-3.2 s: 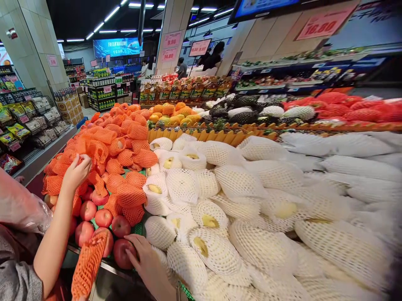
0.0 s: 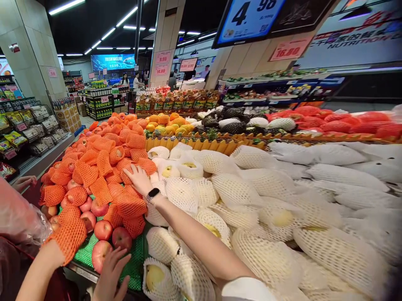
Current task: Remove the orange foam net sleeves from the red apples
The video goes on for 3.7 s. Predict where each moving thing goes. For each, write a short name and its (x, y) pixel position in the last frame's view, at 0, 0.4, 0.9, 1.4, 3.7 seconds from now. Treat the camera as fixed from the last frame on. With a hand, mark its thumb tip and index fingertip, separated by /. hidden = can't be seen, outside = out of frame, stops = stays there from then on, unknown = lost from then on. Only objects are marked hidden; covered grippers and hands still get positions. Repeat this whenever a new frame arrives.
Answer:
apple in orange foam net: hidden hidden (125, 173) (132, 242) (142, 246)
left hand: (122, 279)/(133, 259) (84, 223)/(91, 210) (30, 189)/(43, 196) (50, 178)/(60, 184) (84, 244)/(87, 234)
right hand: (134, 181)/(125, 167) (112, 175)/(113, 157) (131, 178)/(130, 178) (131, 266)/(129, 265) unknown

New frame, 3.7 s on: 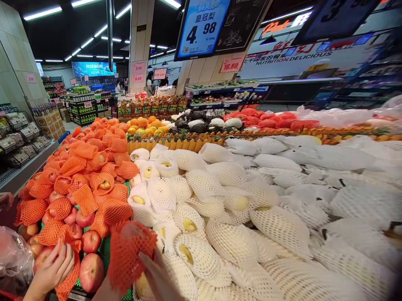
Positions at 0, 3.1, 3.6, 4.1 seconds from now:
apple in orange foam net: (130, 251) (104, 232) (111, 206) (117, 211)

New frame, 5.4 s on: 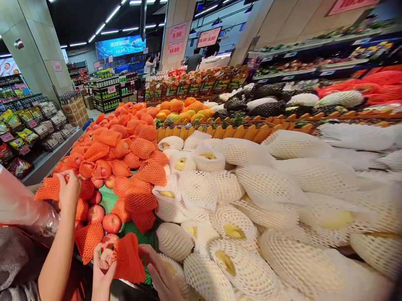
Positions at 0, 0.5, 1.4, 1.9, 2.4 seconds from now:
orange foam net sleeve: (128, 258) (123, 266) (121, 291) (109, 279) (99, 282)
red apple: (111, 251) (115, 256) (120, 288) (114, 251) (115, 245)
left hand: (66, 180)/(68, 177) (72, 185)/(85, 184) (80, 189)/(88, 187) (62, 186)/(90, 187) (111, 205)/(114, 207)

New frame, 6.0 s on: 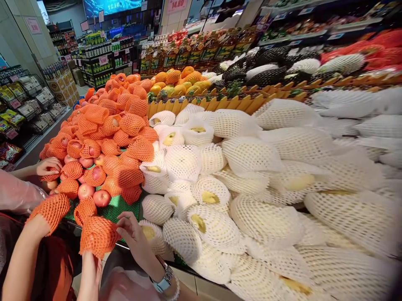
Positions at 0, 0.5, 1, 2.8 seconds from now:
apple in orange foam net: (99, 236) (102, 239) (126, 227) (125, 220)
right hand: (115, 227)/(117, 220) (125, 225)/(121, 223) (134, 224)/(125, 205) (102, 128)/(99, 127)

